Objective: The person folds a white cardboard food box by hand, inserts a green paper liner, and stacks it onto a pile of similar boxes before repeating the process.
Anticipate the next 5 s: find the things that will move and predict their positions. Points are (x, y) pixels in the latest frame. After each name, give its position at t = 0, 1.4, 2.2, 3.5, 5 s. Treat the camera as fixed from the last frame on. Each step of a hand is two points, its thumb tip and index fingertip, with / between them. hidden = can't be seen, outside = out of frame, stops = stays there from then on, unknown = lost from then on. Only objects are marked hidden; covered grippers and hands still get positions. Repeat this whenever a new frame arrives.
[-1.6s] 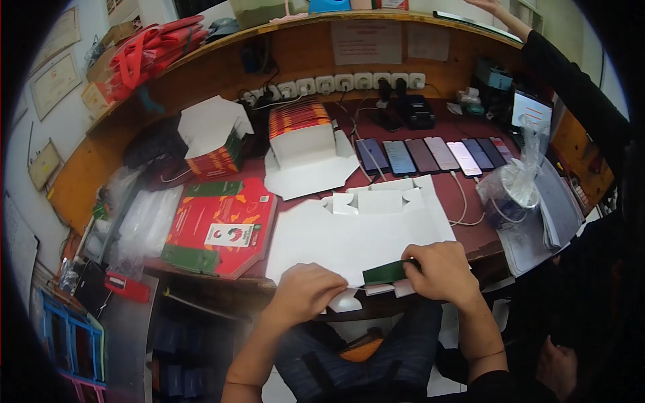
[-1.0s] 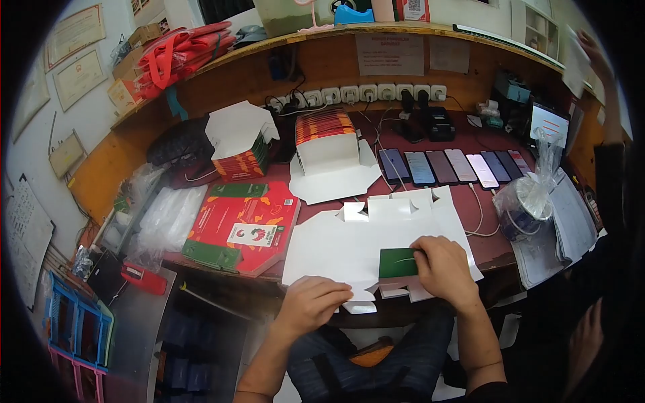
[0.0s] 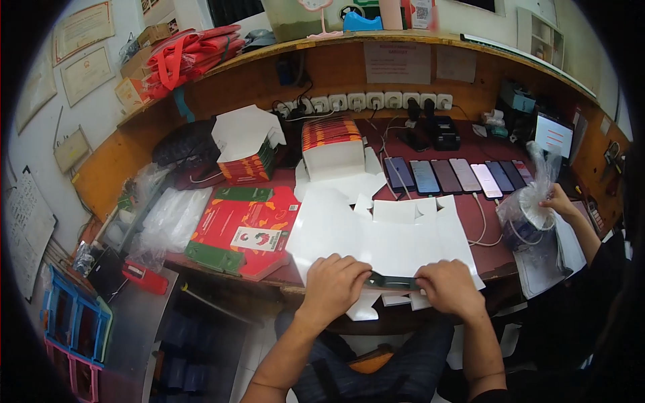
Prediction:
white cardboard food box with red and green print: (375, 240) (380, 236) (365, 237) (363, 234) (418, 254)
left hand: (368, 274)/(368, 270) (377, 292)/(382, 257) (380, 294)/(382, 262) (379, 281)/(372, 238) (383, 298)/(362, 263)
right hand: (417, 286)/(417, 273) (396, 285)/(395, 278) (383, 264)/(382, 258) (388, 246)/(388, 242) (417, 301)/(418, 297)

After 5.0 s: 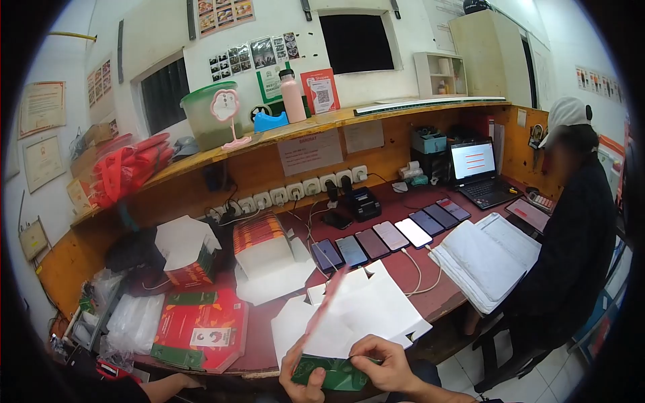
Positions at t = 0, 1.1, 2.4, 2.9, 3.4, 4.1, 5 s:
white cardboard food box with red and green print: (341, 322) (294, 324) (332, 320) (342, 315) (318, 325) (318, 321) (310, 315)
left hand: (320, 364)/(295, 341) (254, 346)/(259, 327) (315, 359)/(308, 357) (325, 363)/(324, 356) (314, 362)/(309, 357) (314, 359)/(310, 355) (309, 350)/(307, 343)
right hand: (353, 360)/(353, 356) (349, 369)/(341, 350) (344, 361)/(335, 342) (333, 368)/(322, 345) (354, 356)/(347, 334) (337, 344)/(338, 334) (343, 337)/(337, 326)

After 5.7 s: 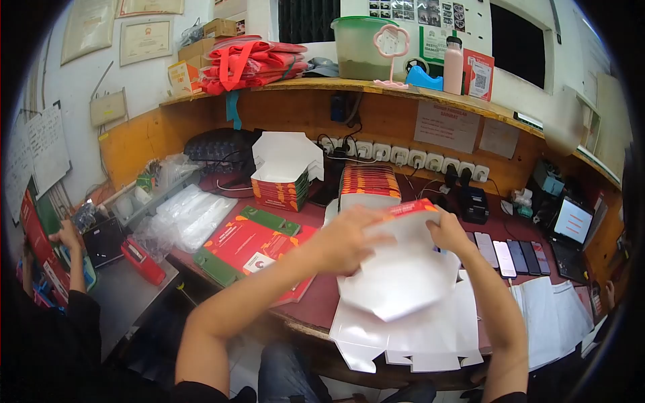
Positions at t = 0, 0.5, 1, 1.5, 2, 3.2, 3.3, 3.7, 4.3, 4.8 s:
white cardboard food box with red and green print: (398, 257) (365, 225) (368, 227) (369, 224) (369, 224) (369, 224) (369, 222) (365, 222) stops
left hand: (368, 253)/(392, 239) (348, 194)/(343, 188) (350, 193)/(341, 190) (355, 193)/(341, 192) (355, 194)/(341, 193) (354, 216)/(341, 192) (353, 216)/(340, 192) (341, 217)/(334, 192) stops
right hand: (426, 227)/(426, 215) (395, 223)/(402, 212) (390, 225)/(402, 209) (389, 223)/(398, 209) (390, 224)/(395, 211) (396, 222)/(400, 222) (393, 223)/(398, 226) (387, 228)/(392, 230) (391, 225)/(399, 220) (392, 221)/(402, 208)

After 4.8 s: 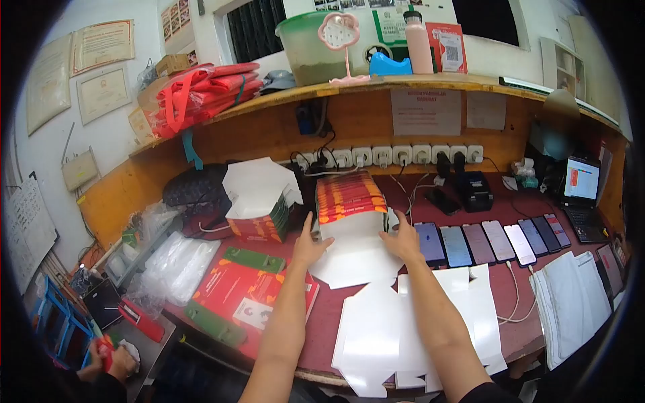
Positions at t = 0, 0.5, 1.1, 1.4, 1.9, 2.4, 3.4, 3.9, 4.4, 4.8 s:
white cardboard food box with red and green print: (411, 327) (411, 327) (411, 327) (411, 327) (411, 327) (413, 328) (409, 316) (413, 316) (411, 307) (407, 309)
left hand: (332, 241)/(313, 212) (327, 224)/(325, 210) (332, 250)/(321, 238) (331, 250)/(321, 236) (381, 234)/(374, 209) (407, 390)/(413, 375) (409, 368)/(401, 367) (418, 375)/(432, 353) (402, 373)/(420, 363) (410, 378)/(428, 368)
right hand: (385, 234)/(394, 218) (389, 212)/(387, 204) (388, 237)/(392, 220) (389, 236)/(393, 224) (407, 139)/(411, 101) (446, 400)/(445, 384) (431, 375)/(432, 355) (432, 375)/(446, 341) (441, 381)/(441, 376) (436, 376)/(439, 371)

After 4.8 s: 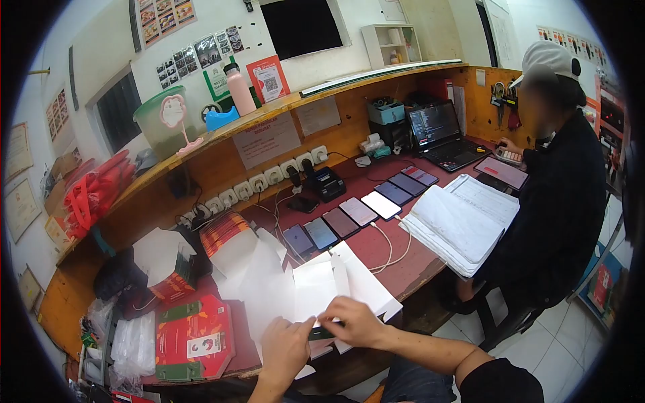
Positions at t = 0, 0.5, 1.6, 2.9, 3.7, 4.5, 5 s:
white cardboard food box with red and green print: (294, 292) (293, 301) (310, 296) (310, 299) (301, 297) (287, 299) (288, 295)
left hand: (305, 333)/(314, 321) (289, 332)/(284, 329) (317, 354)/(304, 325) (296, 344)/(293, 338) (282, 335)/(278, 326) (285, 333)/(281, 325) (289, 336)/(287, 327)
right hand: (323, 324)/(322, 319) (342, 330)/(337, 323) (319, 343)/(302, 323) (317, 326)/(302, 312) (307, 311)/(292, 299) (298, 325)/(290, 319) (298, 310)/(298, 308)

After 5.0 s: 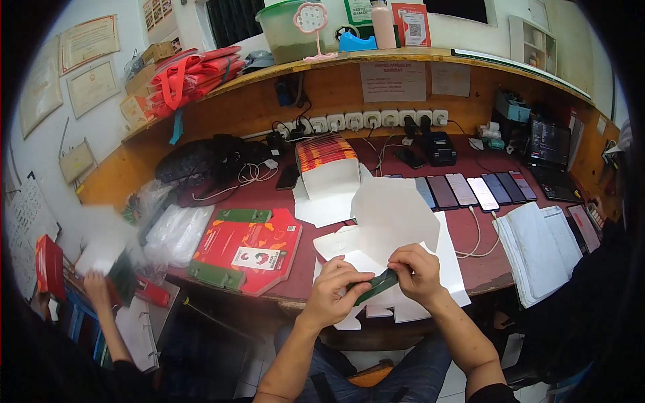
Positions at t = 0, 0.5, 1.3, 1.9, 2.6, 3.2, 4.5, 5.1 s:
white cardboard food box with red and green print: (375, 242) (373, 240) (355, 209) (333, 194) stops
left hand: (369, 287)/(373, 276) (357, 271)/(359, 259) (321, 207)/(317, 182) (298, 170)/(305, 174) (300, 170)/(287, 170) (332, 163)/(309, 155) stops
right hand: (390, 263)/(393, 261) (378, 286)/(376, 253) (388, 182)/(389, 169) (361, 175)/(365, 166) (364, 181)/(364, 167) (359, 183)/(362, 161) stops

